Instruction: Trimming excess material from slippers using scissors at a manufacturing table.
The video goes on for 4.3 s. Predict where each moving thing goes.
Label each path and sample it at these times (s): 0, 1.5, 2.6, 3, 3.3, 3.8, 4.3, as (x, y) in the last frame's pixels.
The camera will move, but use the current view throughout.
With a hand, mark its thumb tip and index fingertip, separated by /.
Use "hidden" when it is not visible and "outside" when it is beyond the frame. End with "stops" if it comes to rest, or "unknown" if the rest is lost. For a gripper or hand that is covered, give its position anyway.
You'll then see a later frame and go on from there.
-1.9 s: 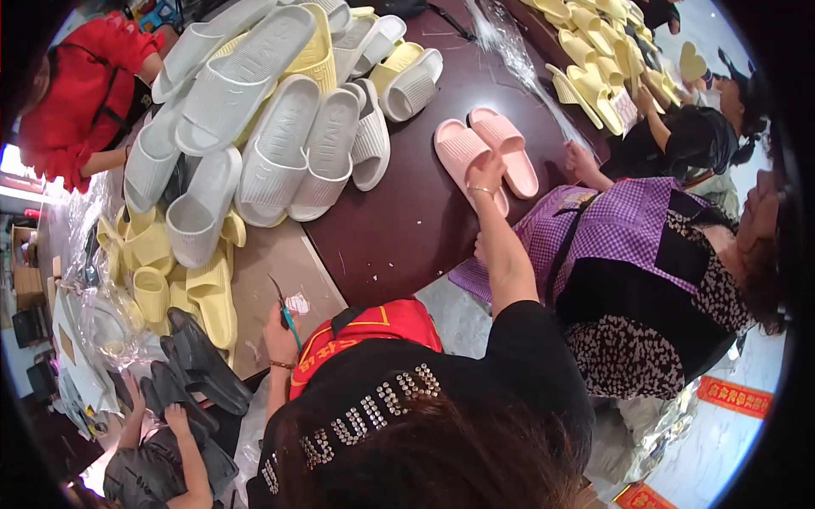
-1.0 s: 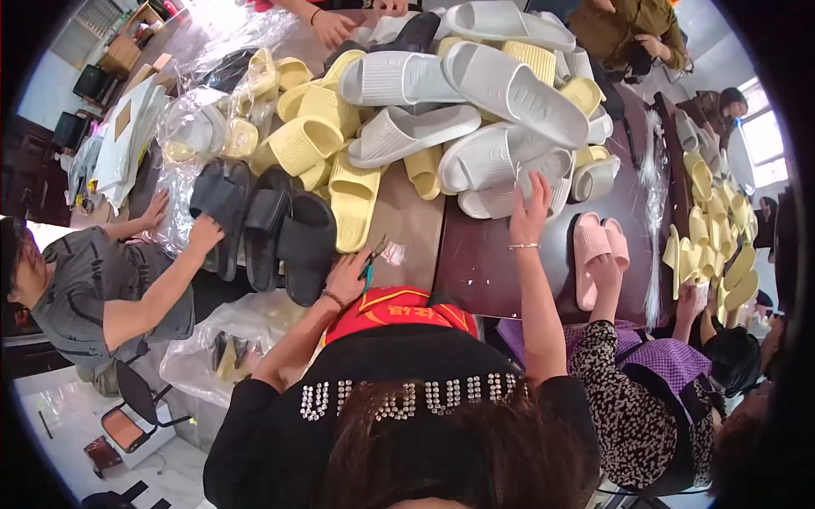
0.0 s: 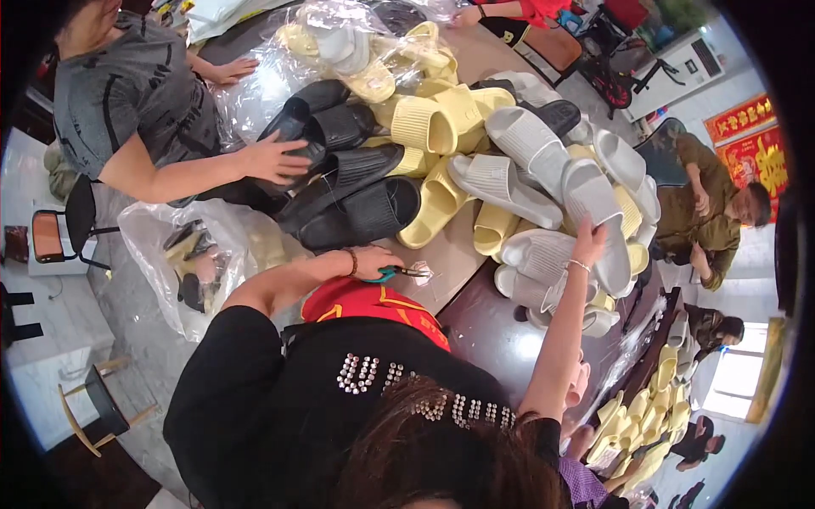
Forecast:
teal-handled scissors: (396, 271) (363, 256) (428, 207) (426, 165) (428, 192) (429, 210) (408, 227)
pair of light gray slippers: (601, 210) (594, 191) (600, 180) (600, 167) (596, 154) (617, 158) (492, 211)
black slipper: (360, 214) (360, 214) (397, 183) (411, 161) (396, 191) stops
left hand: (387, 275)/(402, 267) (357, 263)/(374, 250) (437, 214)/(442, 192) (437, 160)/(433, 142) (439, 198)/(439, 174) (441, 221)/(441, 192) (425, 238)/(418, 209)
right hand: (585, 213)/(595, 214) (553, 205)/(578, 198) (601, 179)/(625, 170) (616, 157)/(622, 159) (597, 139)/(597, 137) (641, 180)/(642, 169) (513, 228)/(515, 219)

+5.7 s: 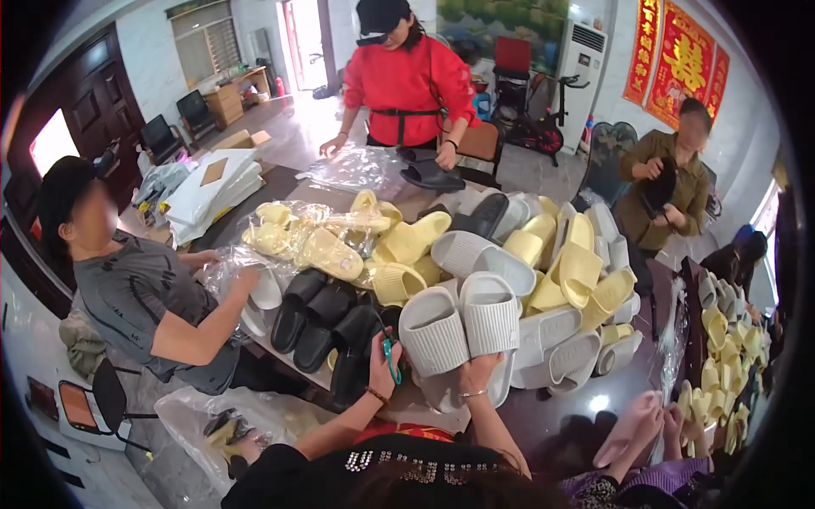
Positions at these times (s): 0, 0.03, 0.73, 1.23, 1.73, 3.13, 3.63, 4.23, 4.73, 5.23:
teal-handled scissors: (388, 350) (393, 347) (430, 345) (433, 349) (467, 350) (463, 343) (468, 352) (443, 340) (487, 360) (484, 372)
pair of light gray slippers: (461, 331) (464, 330) (522, 329) (516, 320) (553, 316) (525, 332) (525, 349) (510, 326) (522, 353) (521, 360)
left hand: (402, 343)/(395, 329) (404, 339)/(397, 326) (438, 348)/(433, 332) (441, 347)/(439, 337) (480, 351)/(478, 334) (473, 346)/(474, 332) (480, 353)/(473, 335) (456, 342)/(452, 326) (494, 369)/(497, 352) (490, 367)/(500, 368)
right hand: (460, 348)/(475, 331) (461, 348)/(477, 330) (518, 345)/(531, 326) (512, 337)/(522, 325) (548, 326)/(557, 314) (525, 342)/(533, 331) (525, 361)/(533, 348) (507, 341)/(513, 333) (517, 365)/(531, 350) (513, 379)/(521, 363)

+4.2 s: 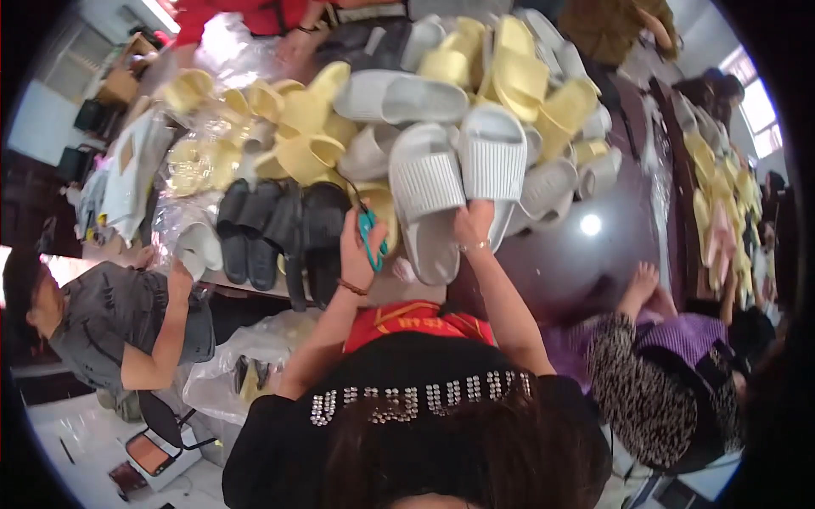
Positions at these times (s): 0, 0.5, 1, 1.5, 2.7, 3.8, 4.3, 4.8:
teal-handled scissors: (367, 229) (431, 242) (432, 258) (433, 247) (417, 232) (386, 209) (402, 204) (403, 214)
pair of light gray slippers: (458, 185) (486, 216) (480, 225) (471, 228) (451, 234) (442, 243) (452, 248) (456, 248)
left hand: (384, 227)/(374, 207) (444, 252)/(444, 226) (436, 251)/(454, 246) (439, 244)/(450, 232) (413, 245)/(418, 223) (398, 213)/(388, 191) (409, 215)/(404, 192) (410, 225)/(404, 203)
right hand: (459, 204)/(466, 191) (480, 234)/(494, 211) (482, 253)/(485, 230) (473, 255)/(473, 236) (460, 256)/(459, 244) (460, 265)/(454, 252) (514, 284)/(523, 275) (459, 272)/(460, 259)

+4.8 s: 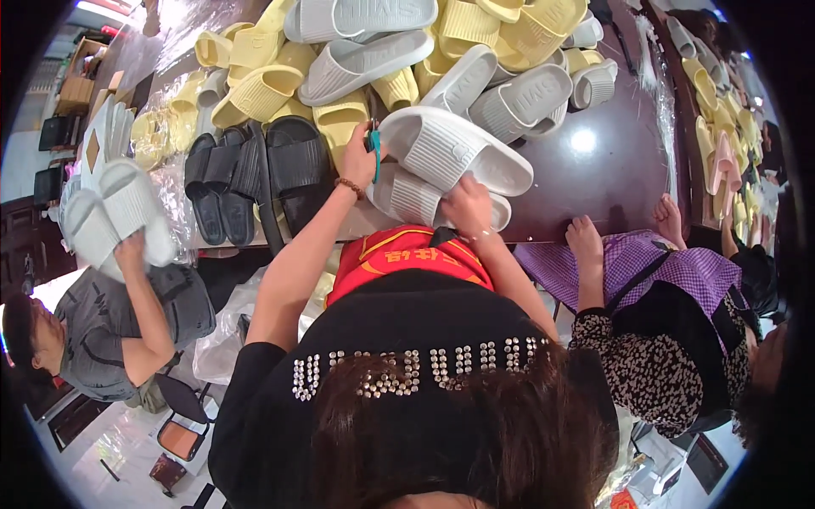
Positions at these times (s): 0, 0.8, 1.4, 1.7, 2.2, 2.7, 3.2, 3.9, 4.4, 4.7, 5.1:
teal-handled scissors: (374, 137) (402, 181) (387, 165) (353, 165) (397, 192) (368, 216) (341, 170) (361, 131) (371, 135) (344, 152) (387, 165)
pair of light gray slippers: (443, 172) (591, 163) (620, 160) stops
pair of light gray slippers: (494, 95) (494, 95) (494, 95) (494, 95) (494, 95) (470, 118) (423, 146) (424, 167) (425, 173) (431, 172) (481, 163)
left hand: (384, 149)/(373, 124) (412, 190)/(405, 162) (401, 167)/(388, 142) (371, 165)/(355, 144) (405, 199)/(404, 174) (373, 225)/(367, 199) (359, 172)/(336, 153) (380, 132)/(353, 115) (382, 143)/(363, 125) (366, 160)/(346, 139) (402, 173)/(390, 149)
right hand: (450, 197)/(450, 181) (599, 162)/(599, 173) (575, 154)/(563, 155) (416, 209)/(420, 214) (414, 228)/(412, 221) (455, 136)/(458, 116) (450, 151)/(452, 138) (420, 204)/(420, 184) (421, 185)/(424, 169) (443, 179)/(450, 166) (500, 183)/(506, 173)

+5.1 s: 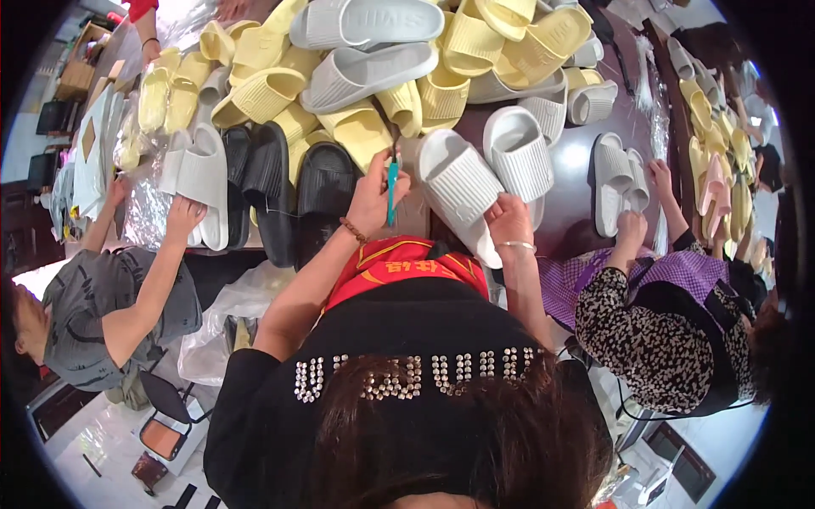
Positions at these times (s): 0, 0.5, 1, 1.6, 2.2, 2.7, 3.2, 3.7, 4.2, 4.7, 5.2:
teal-handled scissors: (393, 172) (381, 139) (381, 135) (393, 135) (385, 142) (392, 168) (392, 175) (396, 153) (394, 136) (400, 132) (426, 153)
pair of light gray slippers: (489, 178) (451, 163) (444, 160) (456, 151) (482, 145) (502, 165) (492, 172) (479, 179) (473, 172) (461, 179) (433, 190)
left hand: (408, 181)/(397, 156) (397, 141)/(380, 126) (400, 135)/(378, 121) (407, 140)/(390, 119) (400, 151)/(387, 125) (398, 184)/(402, 141) (392, 190)/(398, 153) (394, 169)/(410, 129) (393, 153)/(402, 113) (381, 140)/(411, 109) (402, 155)/(442, 136)
right hand: (502, 197)/(508, 188) (468, 189)/(466, 191) (442, 182)/(454, 162) (462, 161)/(473, 141) (486, 166)/(499, 144) (506, 188)/(518, 167) (501, 201)/(503, 179) (485, 203)/(482, 183) (478, 194)/(467, 172) (458, 204)/(446, 189) (426, 221)/(407, 206)

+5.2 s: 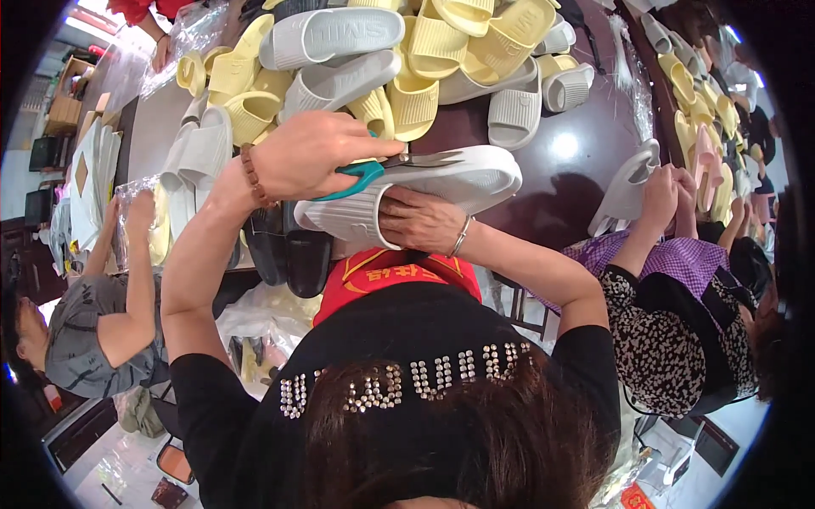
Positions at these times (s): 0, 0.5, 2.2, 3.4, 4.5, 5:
teal-handled scissors: (382, 165) (388, 153) (412, 145) (414, 203) (408, 185) (371, 178)
pair of light gray slippers: (407, 197) (409, 199) (542, 82) (487, 136) (477, 134) (459, 155)
left hand: (359, 171)/(395, 147) (364, 162)/(403, 137) (428, 159)/(412, 120) (407, 217)/(413, 183) (403, 192)/(406, 158) (378, 186)/(370, 158)
right hand: (400, 231)/(378, 219) (400, 233)/(379, 221) (509, 111)/(519, 94) (499, 124)/(489, 114) (501, 140)/(502, 127) (468, 167)/(468, 149)

